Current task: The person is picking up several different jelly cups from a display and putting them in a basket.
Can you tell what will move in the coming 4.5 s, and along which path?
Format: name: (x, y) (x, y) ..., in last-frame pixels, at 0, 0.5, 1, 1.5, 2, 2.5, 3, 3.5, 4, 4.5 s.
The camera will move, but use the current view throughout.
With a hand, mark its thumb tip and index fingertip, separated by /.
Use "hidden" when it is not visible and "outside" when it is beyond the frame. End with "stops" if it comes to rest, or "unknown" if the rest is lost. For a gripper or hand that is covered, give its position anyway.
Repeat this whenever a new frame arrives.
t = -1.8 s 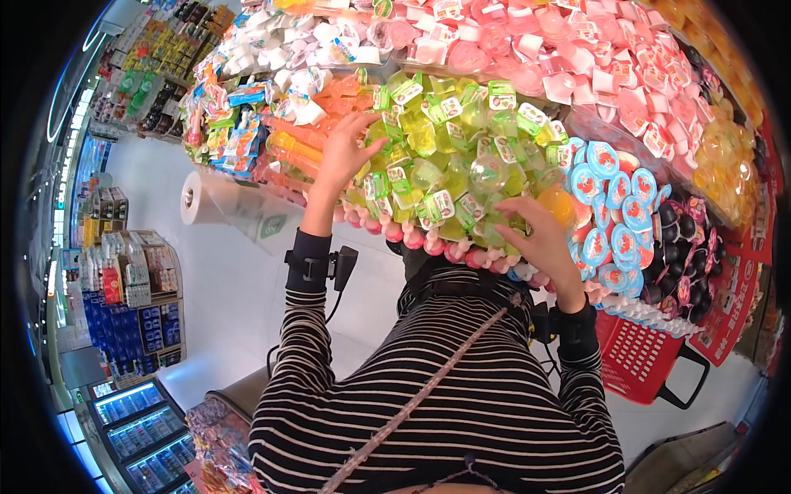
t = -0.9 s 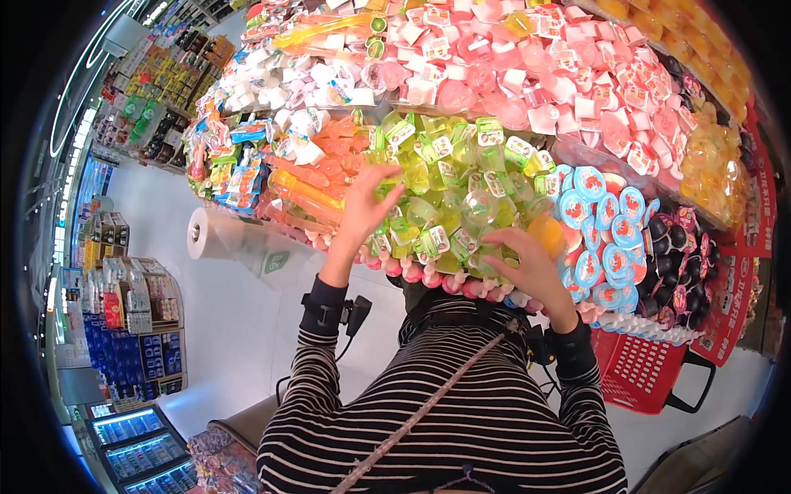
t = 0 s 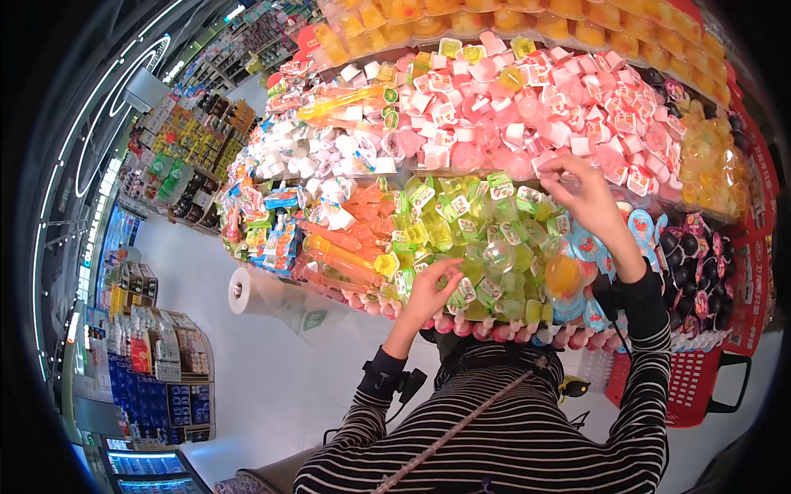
green jelly cup with labeled lid: (512, 78) (512, 78) (510, 78) (508, 76) (503, 122) (494, 235) (488, 270) (480, 282) (485, 287) (485, 290)
left hand: (459, 274)/(460, 258) (461, 276)/(461, 257) (458, 276)/(460, 258) (460, 276)/(458, 258) (459, 276)/(459, 258) (459, 277)/(462, 256) (479, 295)/(474, 263) (466, 297)/(469, 266) (465, 296)/(469, 273) (466, 298)/(469, 276)
right hand: (542, 184)/(541, 171) (530, 86)/(535, 79) (517, 80)/(529, 73) (511, 77)/(523, 70) (512, 129)/(517, 112) (508, 249)/(512, 227) (500, 285)/(502, 261) (496, 292)/(495, 269) (499, 291)/(497, 272) (500, 292)/(496, 276)

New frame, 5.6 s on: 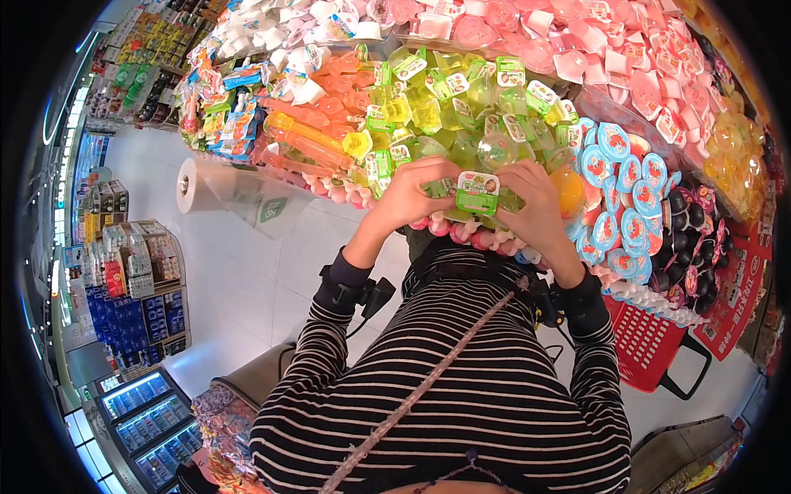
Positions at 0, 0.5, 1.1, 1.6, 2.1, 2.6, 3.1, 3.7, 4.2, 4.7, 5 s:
green jelly cup with labeled lid: (477, 194) (477, 194) (477, 194) (477, 196) (477, 195) (477, 196) (485, 183) (600, 104) (563, 107) (553, 116) (554, 120)
left hand: (451, 198)/(460, 173) (453, 200)/(459, 175) (454, 198)/(458, 176) (453, 200)/(458, 176) (453, 199)/(458, 178) (449, 200)/(459, 175) (426, 167)/(423, 149) (422, 165)/(428, 151) (426, 168)/(430, 152) (426, 168)/(430, 153) (435, 172)/(440, 155)
right hand: (492, 200)/(496, 181) (491, 202)/(494, 181) (489, 203)/(494, 181) (490, 204)/(493, 183) (490, 205)/(493, 184) (490, 205)/(492, 183) (499, 198)/(505, 171) (599, 124)/(614, 111) (576, 123)/(588, 111) (560, 132)/(570, 118) (566, 130)/(572, 110)

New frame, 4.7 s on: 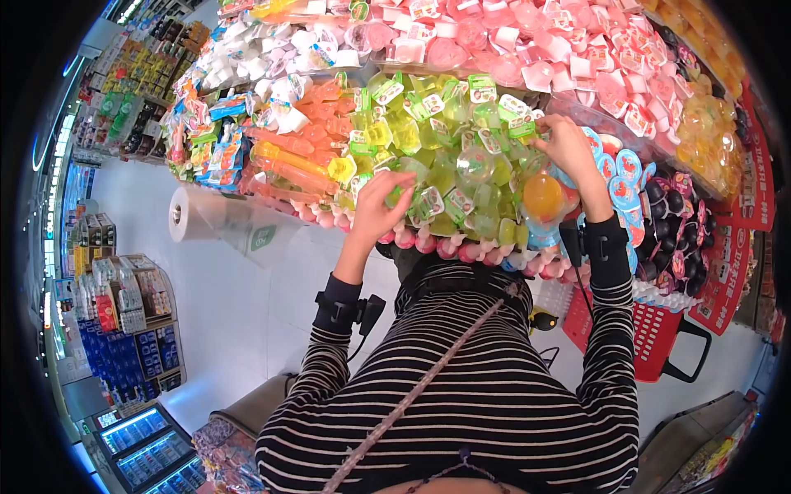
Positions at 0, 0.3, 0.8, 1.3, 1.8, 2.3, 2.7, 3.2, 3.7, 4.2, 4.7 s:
green jelly cup with labeled lid: hidden hidden outside outside outside outside outside outside outside (474, 38) (456, 146)
left hand: (409, 186)/(412, 171) (417, 189)/(421, 173) (434, 190)/(439, 171) (441, 193)/(448, 176) (437, 194)/(442, 178) (426, 193)/(432, 177) (422, 190)/(426, 172) unknown
right hand: (533, 140)/(541, 125) (539, 137)/(542, 118) (539, 114)/(543, 104) (545, 87)/(549, 79) outside outside outside outside outside (488, 42)/(493, 18) (473, 155)/(476, 127)

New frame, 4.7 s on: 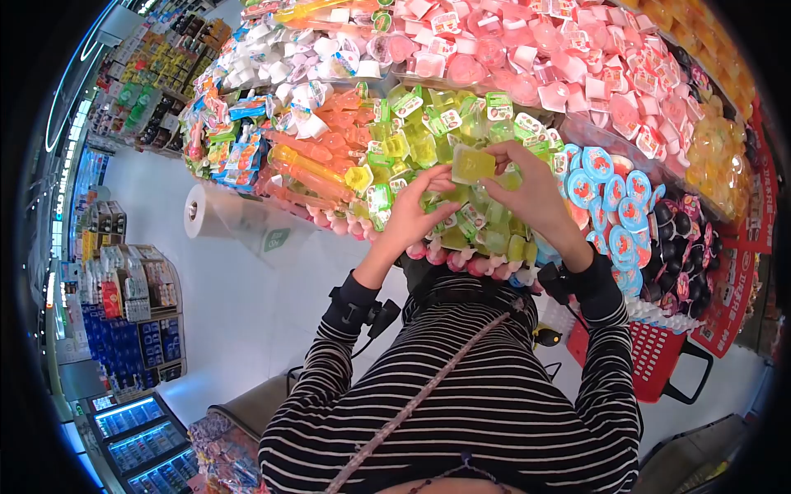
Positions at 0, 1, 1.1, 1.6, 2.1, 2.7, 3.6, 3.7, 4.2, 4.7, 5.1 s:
green jelly cup with labeled lid: (472, 165) (460, 209) (461, 211) (465, 210) (466, 212) stops
left hand: (452, 206)/(448, 163) (453, 226)/(457, 189) (453, 228)/(459, 190) (450, 225)/(456, 190) (446, 224)/(450, 196) (448, 224)/(453, 203) (447, 227)/(458, 197) (448, 227)/(457, 196) (447, 225)/(451, 203) stops
right hand: (488, 174)/(492, 147) (481, 218)/(479, 191) (482, 220)/(480, 193) (483, 220)/(482, 197) (484, 221)/(481, 196) (480, 225)/(481, 199) stops

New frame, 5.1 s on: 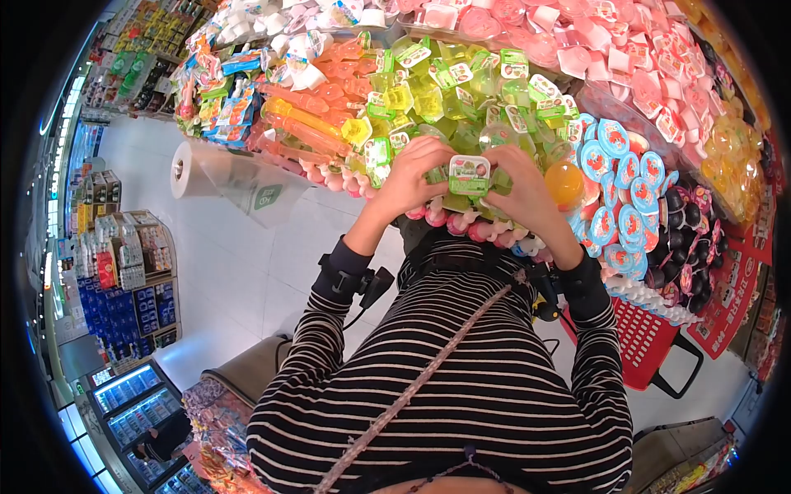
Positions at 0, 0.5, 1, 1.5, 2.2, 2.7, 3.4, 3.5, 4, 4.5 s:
green jelly cup with labeled lid: (468, 175) (467, 180) (499, 150) (483, 150) (462, 181) (465, 182) stops
left hand: (446, 181)/(454, 158) (445, 185)/(452, 160) (443, 171)/(441, 148) (400, 150)/(397, 137) (401, 155)/(394, 135) (406, 157)/(401, 137) (410, 157)/(403, 136) stops
right hand: (485, 189)/(484, 161) (481, 191)/(485, 165) (504, 175)/(511, 149) (496, 171)/(498, 140) (468, 190)/(459, 165) (473, 187)/(467, 169) (470, 190)/(459, 163) (467, 193)/(457, 164) (463, 192)/(457, 164) (480, 193)/(478, 168)

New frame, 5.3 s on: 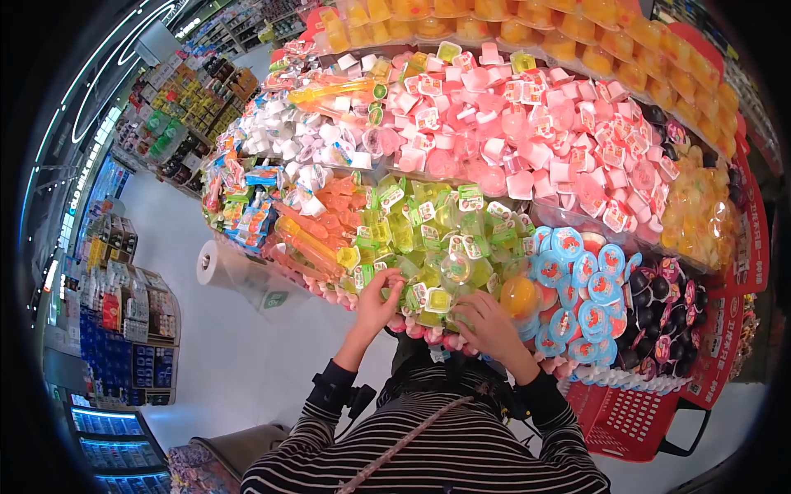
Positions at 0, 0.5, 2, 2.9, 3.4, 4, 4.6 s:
left hand: (399, 281)/(398, 268) (391, 271)/(390, 258) (396, 294)/(401, 281) (391, 289)/(396, 278) (381, 290)/(385, 279) (388, 293)/(393, 282) (397, 295)/(401, 283)
right hand: (458, 323)/(458, 307) (459, 321)/(457, 308) (434, 312)/(434, 298) (432, 314)/(432, 300) (424, 312)/(423, 299) (431, 318)/(431, 307) (445, 319)/(448, 303)

